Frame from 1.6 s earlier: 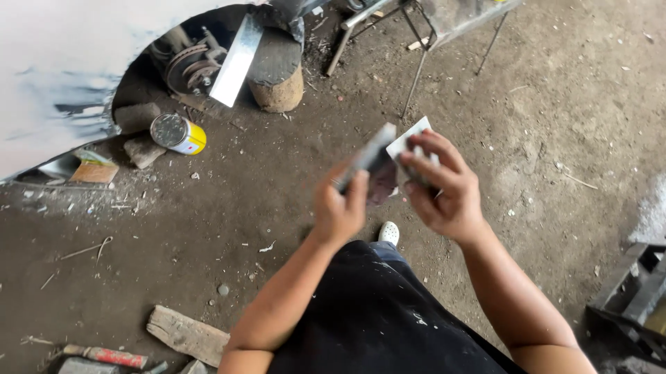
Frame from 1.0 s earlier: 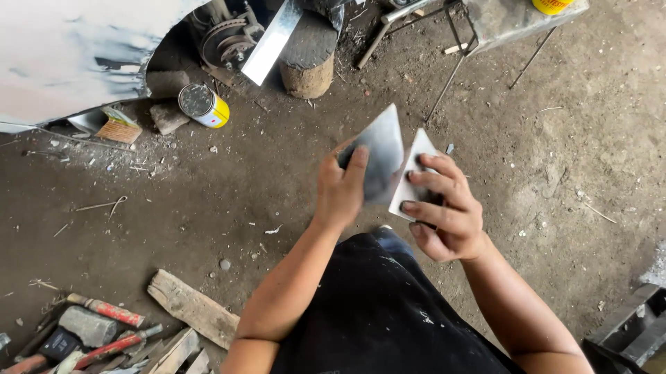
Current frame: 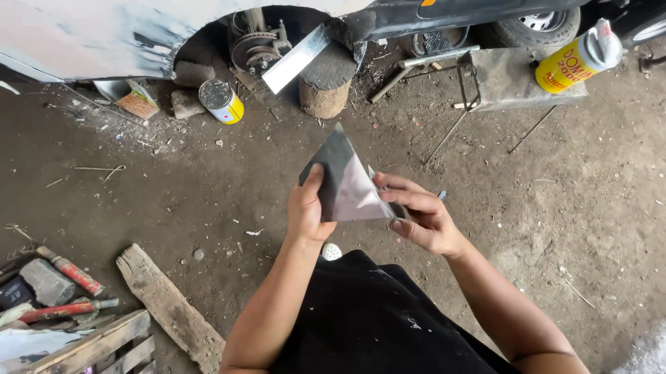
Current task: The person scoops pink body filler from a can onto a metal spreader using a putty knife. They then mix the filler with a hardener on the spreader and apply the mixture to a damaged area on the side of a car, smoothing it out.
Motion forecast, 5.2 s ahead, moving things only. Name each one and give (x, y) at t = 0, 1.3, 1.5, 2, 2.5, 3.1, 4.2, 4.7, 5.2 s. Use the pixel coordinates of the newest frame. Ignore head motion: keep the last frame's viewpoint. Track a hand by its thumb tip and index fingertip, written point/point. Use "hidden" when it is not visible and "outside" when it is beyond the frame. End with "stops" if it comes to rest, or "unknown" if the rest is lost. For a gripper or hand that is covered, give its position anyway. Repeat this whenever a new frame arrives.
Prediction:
large metal spreader: (346, 182) (236, 173) (186, 168) (137, 152) (99, 107) outside outside outside (19, 1)
small metal spreader: (387, 197) (274, 165) (238, 184) (194, 147) (94, 92) (87, 17) outside outside outside
left hand: (318, 167)/(331, 162) (236, 188)/(235, 168) (179, 180)/(177, 159) (98, 151)/(115, 142) (75, 99)/(93, 92) (37, 10)/outside outside outside outside
right hand: (395, 230)/(379, 207) (278, 206)/(260, 190) (251, 225)/(226, 212) (203, 183)/(186, 163) (117, 129)/(77, 108) (87, 62)/(61, 33) (107, 32)/outside outside outside

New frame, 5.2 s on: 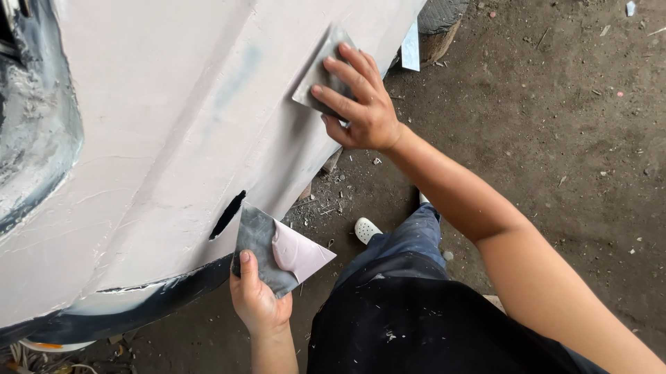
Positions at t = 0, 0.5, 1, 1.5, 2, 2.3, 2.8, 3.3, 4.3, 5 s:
large metal spreader: (276, 252) (276, 257) (277, 253) (277, 256) (279, 257) (277, 257) (277, 256) (275, 256) (279, 264) (288, 281)
small metal spreader: (326, 73) (329, 75) (318, 97) (315, 103) (297, 105) (301, 118) (289, 114) (278, 125) (275, 158) (269, 181)
left hand: (244, 253)/(250, 231) (244, 256)/(250, 234) (244, 255)/(253, 234) (245, 256)/(253, 235) (247, 258)/(255, 236) (244, 260)/(253, 237) (245, 260)/(253, 238) (244, 261)/(253, 238) (246, 274)/(252, 248) (255, 295)/(261, 269)
right hand: (328, 113)/(314, 90) (332, 112)/(317, 90) (322, 128)/(307, 107) (312, 135)/(297, 118) (298, 141)/(281, 124) (308, 151)/(288, 133) (289, 146)/(270, 132) (282, 159)/(263, 144) (282, 187)/(263, 176) (275, 209)/(258, 204)

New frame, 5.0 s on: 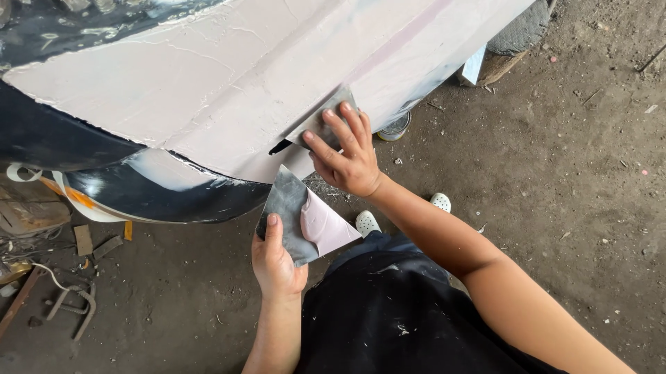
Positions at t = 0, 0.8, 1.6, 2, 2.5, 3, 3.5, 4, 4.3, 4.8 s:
large metal spreader: (302, 218) (284, 236) (268, 234) (262, 212) (215, 236) (214, 233) (217, 231) (227, 231) (313, 217) (370, 197)
small metal spreader: (323, 121) (296, 138) (314, 146) (311, 210) (297, 127) (298, 132) (294, 138) (305, 139) (341, 214) (411, 182)
left hand: (271, 216)/(280, 200) (252, 238)/(261, 219) (235, 242)/(239, 218) (241, 234)/(243, 212) (187, 262)/(182, 241) (183, 261)/(183, 237) (185, 257)/(185, 234) (197, 250)/(196, 229) (282, 212)/(293, 194) (358, 206)/(361, 187)
right hand: (314, 151)/(307, 134) (291, 168)/(281, 154) (318, 177)/(300, 159) (323, 247)/(299, 226) (298, 159)/(283, 143) (299, 163)/(283, 145) (291, 162)/(271, 151) (301, 168)/(286, 151) (366, 255)/(342, 223) (419, 225)/(404, 191)

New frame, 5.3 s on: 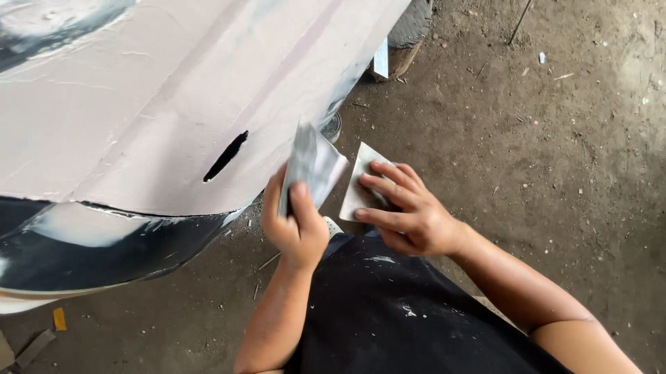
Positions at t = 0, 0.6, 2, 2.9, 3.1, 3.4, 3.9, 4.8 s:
large metal spreader: (310, 171) (359, 166) (452, 146) (415, 116) (389, 117) (347, 101) (315, 77) (356, 150)
small metal spreader: (366, 185) (443, 146) (433, 103) (363, 146) (344, 159) (331, 175) (329, 174) (335, 154)
left hand: (299, 181)/(296, 161) (330, 159)/(335, 150) (430, 140)/(431, 135) (356, 156)/(345, 145) (330, 172)/(326, 162) (316, 187)/(314, 175) (316, 183)/(314, 172) (331, 158)/(329, 145)
right hand: (380, 227)/(359, 214) (466, 172)/(455, 134) (476, 157)/(457, 154) (438, 109)/(411, 106) (414, 99)/(385, 104) (358, 129)/(345, 115) (325, 106)/(310, 103) (375, 167)/(357, 154)

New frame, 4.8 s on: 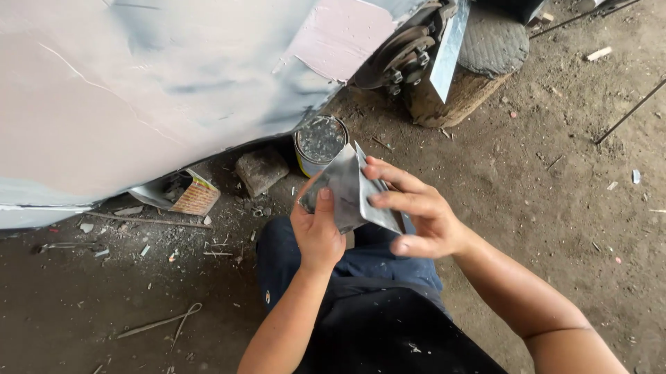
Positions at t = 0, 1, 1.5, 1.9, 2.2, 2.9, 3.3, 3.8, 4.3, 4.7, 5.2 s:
large metal spreader: (375, 194) (339, 50) (370, 159) (384, 171) (395, 120) (420, 16) (456, 35) (352, 22) (404, 40) (378, 154) (372, 175)
small metal spreader: (335, 189) (283, 213) (326, 192) (310, 189) (269, 193) (285, 196) (288, 197) (301, 196) (299, 199) (336, 189) (320, 197)
left hand: (325, 192)/(331, 172) (254, 221)/(259, 198) (302, 198)/(304, 183) (292, 195)/(294, 176) (254, 209)/(250, 190) (266, 204)/(265, 185) (270, 204)/(269, 186) (281, 204)/(282, 187) (279, 206)/(280, 189) (313, 191)/(318, 178) (306, 207)/(307, 187)
right hand: (395, 242)/(374, 203) (328, 102)/(305, 90) (393, 208)/(377, 171) (386, 212)/(373, 179) (380, 175)/(359, 156) (414, 61)/(390, 34) (429, 85)/(417, 65) (361, 83)/(328, 64) (390, 80)/(367, 70) (390, 210)/(376, 180) (378, 224)/(353, 199)

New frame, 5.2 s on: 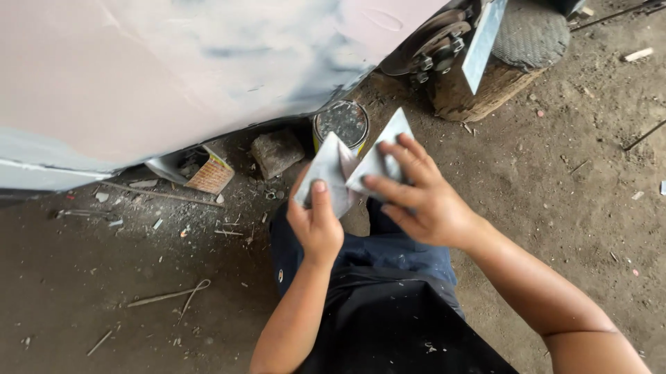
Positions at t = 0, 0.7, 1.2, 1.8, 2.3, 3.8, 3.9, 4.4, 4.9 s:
large metal spreader: (385, 158) (346, 52) (386, 55) (314, 67) (360, 66) (336, 172) (337, 182) (312, 81) (358, 78)
small metal spreader: (329, 177) (264, 202) (262, 206) (260, 197) (263, 202) (287, 196) (270, 195) (243, 215) (244, 216)
left hand: (314, 185)/(316, 166) (246, 217)/(239, 195) (244, 219)/(235, 200) (241, 210)/(236, 191) (244, 211)/(239, 192) (274, 209)/(270, 188) (256, 214)/(246, 193) (224, 231)/(215, 213) (226, 230)/(218, 210)
right hand: (386, 210)/(364, 180) (345, 95)/(308, 83) (376, 96)/(351, 90) (312, 124)/(292, 106) (348, 105)/(329, 95) (346, 215)/(315, 205) (348, 226)/(316, 218) (312, 133)/(286, 118) (349, 115)/(330, 103)

